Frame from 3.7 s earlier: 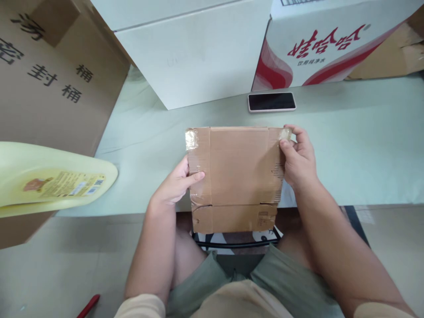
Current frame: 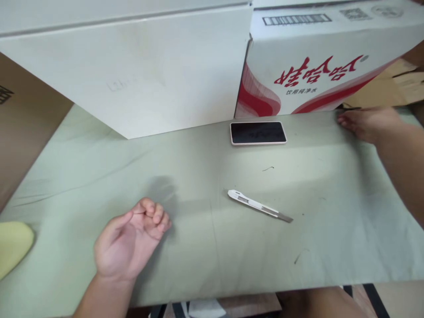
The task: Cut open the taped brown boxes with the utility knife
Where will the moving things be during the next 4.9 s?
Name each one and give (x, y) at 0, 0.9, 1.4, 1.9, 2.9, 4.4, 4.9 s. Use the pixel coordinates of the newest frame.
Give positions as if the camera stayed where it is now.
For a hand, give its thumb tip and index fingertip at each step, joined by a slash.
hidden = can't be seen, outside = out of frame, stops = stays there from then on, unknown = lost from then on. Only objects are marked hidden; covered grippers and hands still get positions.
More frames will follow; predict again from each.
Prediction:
left hand: (135, 215)/(150, 215) (41, 245)/(60, 246) (23, 239)/(61, 237) (52, 232)/(75, 239) (35, 284)/(93, 227) (116, 252)/(130, 203) (123, 247)/(132, 211)
right hand: (340, 117)/(344, 113) (139, 174)/(123, 167) (52, 77)/(43, 69) unknown

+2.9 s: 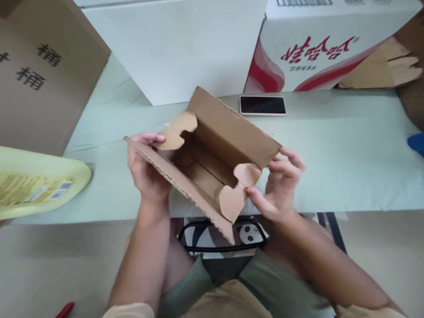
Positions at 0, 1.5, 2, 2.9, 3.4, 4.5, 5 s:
small taped brown cardboard box: hidden (176, 176) (179, 177) (177, 169) (177, 179) (172, 185) (192, 161)
left hand: (139, 151)/(153, 141) (167, 157)/(168, 138) (171, 155)/(170, 142) (173, 151)/(174, 141) (174, 154)/(176, 142) (162, 161)/(175, 147) unknown
right hand: (245, 188)/(267, 166) (264, 200)/(246, 178) (260, 194)/(246, 183) (259, 194)/(245, 182) (255, 194)/(242, 166) (264, 194)/(240, 166) unknown

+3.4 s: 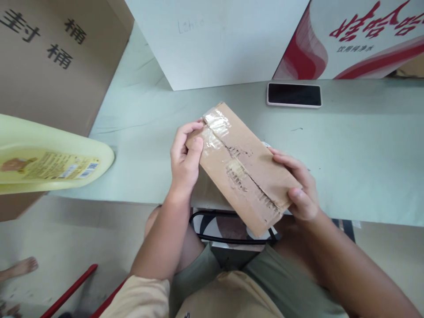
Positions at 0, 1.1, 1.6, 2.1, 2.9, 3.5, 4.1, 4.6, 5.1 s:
small taped brown cardboard box: (242, 168) (240, 171) (254, 141) (269, 113) (242, 135) (240, 136) (244, 138) (246, 135) (249, 134)
white utility knife: hidden (293, 162) (293, 162) (293, 162) (293, 162) (293, 162) (287, 153) (379, 145) (347, 215)
left hand: (201, 140)/(201, 128) (189, 147)/(200, 133) unknown
right hand: (286, 192)/(274, 160) (299, 193)/(270, 160) unknown

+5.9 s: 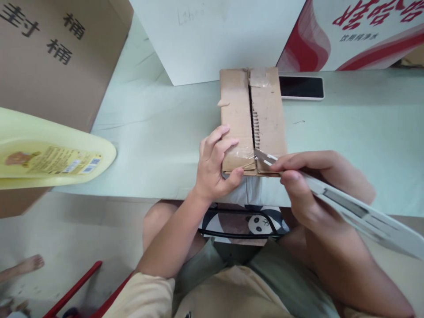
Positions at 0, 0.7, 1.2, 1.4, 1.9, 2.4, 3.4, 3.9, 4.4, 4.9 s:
white utility knife: (338, 201) (337, 198) (338, 200) (329, 200) (329, 201) (353, 208) (354, 203) (349, 201) (334, 193) (322, 187)
left hand: (245, 176)/(238, 142) (243, 176)/(237, 142) (245, 178)/(237, 141) (246, 176)/(238, 141) (246, 175)/(238, 141) (248, 177)/(238, 137) (241, 170)/(228, 138) (211, 159)/(206, 138) (242, 165)/(221, 145) (246, 170)/(221, 149)
right hand: (278, 172)/(277, 173) (273, 171)/(272, 172) (278, 174)/(275, 174) (275, 175)/(272, 176) (266, 178)/(268, 171) (298, 180)/(290, 177) (314, 190)/(306, 183) (300, 186)/(302, 178) unknown

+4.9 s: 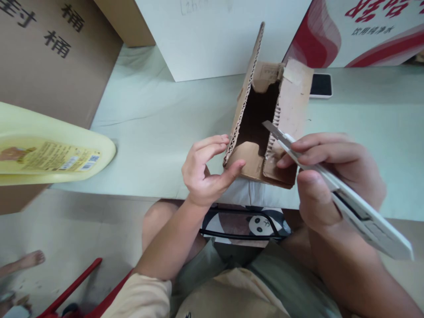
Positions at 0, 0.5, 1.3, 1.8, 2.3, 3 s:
small taped brown cardboard box: (266, 120) (264, 118) (262, 119) (252, 118) (242, 120) (242, 117)
white utility knife: (338, 189) (358, 191) (303, 144) (303, 141) (316, 137) (316, 137)
left hand: (251, 170)/(225, 147) (231, 163)/(217, 148) (194, 148)/(196, 144) (226, 143)/(204, 119) (193, 139)/(174, 122) (185, 134)/(179, 127)
right hand: (296, 174)/(293, 167) (316, 168)/(318, 168) (292, 149)/(306, 131) (283, 146)/(289, 132) (276, 147)/(275, 149) (260, 156)/(267, 145)

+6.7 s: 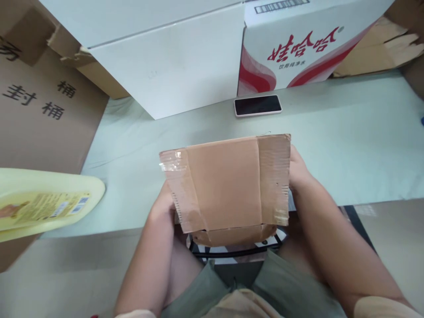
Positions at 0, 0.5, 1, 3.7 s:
small taped brown cardboard box: (229, 190) (230, 181) (188, 139) (398, 44)
right hand: (256, 158)/(259, 152) (267, 135)/(263, 146) (243, 161)/(243, 165) unknown

